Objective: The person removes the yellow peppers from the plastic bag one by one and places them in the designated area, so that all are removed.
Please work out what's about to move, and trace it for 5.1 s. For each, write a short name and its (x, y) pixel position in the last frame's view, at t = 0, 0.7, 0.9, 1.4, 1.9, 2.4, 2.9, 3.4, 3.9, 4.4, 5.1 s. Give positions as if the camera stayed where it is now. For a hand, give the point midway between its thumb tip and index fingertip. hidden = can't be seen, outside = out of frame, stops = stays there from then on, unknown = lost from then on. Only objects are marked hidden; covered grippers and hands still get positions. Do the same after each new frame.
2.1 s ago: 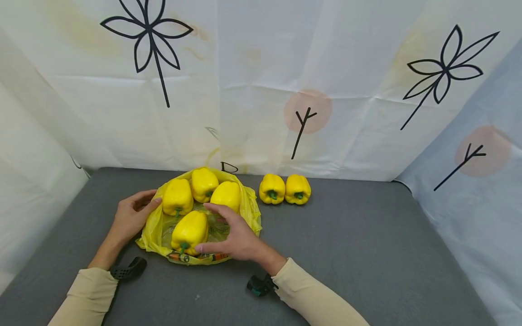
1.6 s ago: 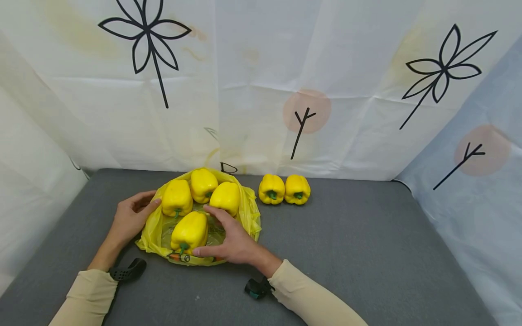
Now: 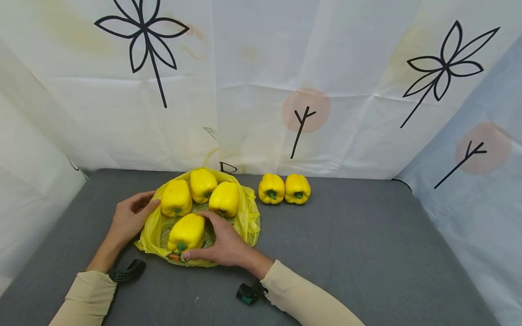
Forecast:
yellow bell pepper: (187, 234) (189, 234) (189, 234) (191, 231) (193, 232) (214, 226) (234, 224) (246, 217) (274, 197) (308, 181) (329, 180)
right hand: (189, 232) (192, 230) (194, 229) (196, 226) (198, 226) (219, 221) (239, 219) (250, 214) (279, 193) (312, 179) (336, 176)

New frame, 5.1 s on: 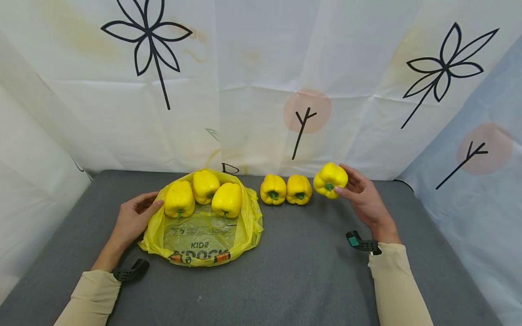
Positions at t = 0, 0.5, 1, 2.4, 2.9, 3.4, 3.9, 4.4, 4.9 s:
yellow bell pepper: (330, 180) (330, 189) (326, 192) stops
right hand: (337, 176) (336, 185) (332, 189) (328, 186) (328, 185) (328, 185) (331, 183) (337, 177) (336, 173)

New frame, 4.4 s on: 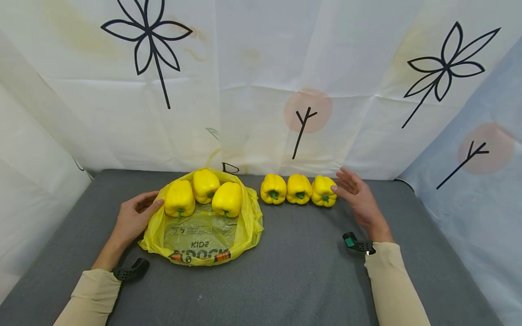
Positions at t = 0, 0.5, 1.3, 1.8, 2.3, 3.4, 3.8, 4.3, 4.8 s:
right hand: (337, 177) (337, 173) (310, 176) (285, 178) (258, 182) (229, 193) stops

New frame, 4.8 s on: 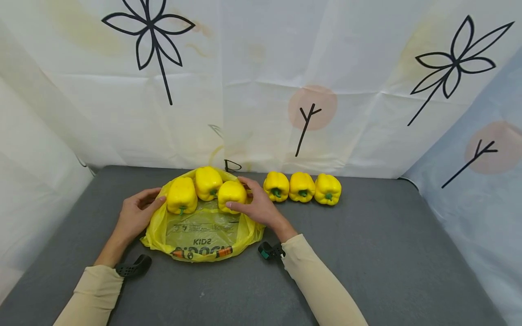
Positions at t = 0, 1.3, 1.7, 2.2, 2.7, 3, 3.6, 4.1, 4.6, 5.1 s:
yellow bell pepper: (232, 197) (229, 199) (230, 197) (228, 194) (227, 191) (227, 191) (228, 190) (237, 195) (250, 201) (262, 205)
right hand: (231, 191) (230, 194) (230, 193) (229, 190) (229, 189) (228, 188) (229, 188) (237, 193) (251, 199) (263, 203)

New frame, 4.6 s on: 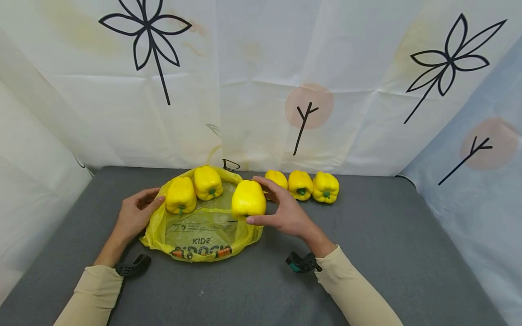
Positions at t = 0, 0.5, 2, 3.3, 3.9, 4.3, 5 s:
yellow bell pepper: (248, 200) (261, 203) (276, 215) stops
right hand: (249, 198) (262, 201) (278, 213) stops

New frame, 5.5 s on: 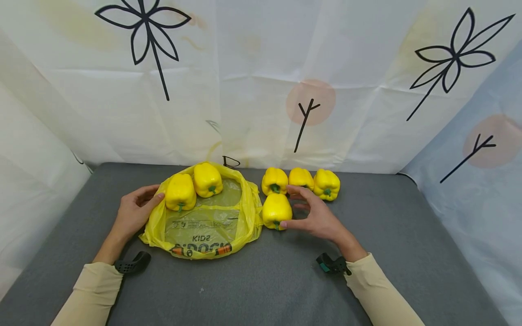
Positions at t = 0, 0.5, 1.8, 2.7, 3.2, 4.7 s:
right hand: (283, 205) (279, 199) (239, 169) (223, 159) (218, 161) (210, 168)

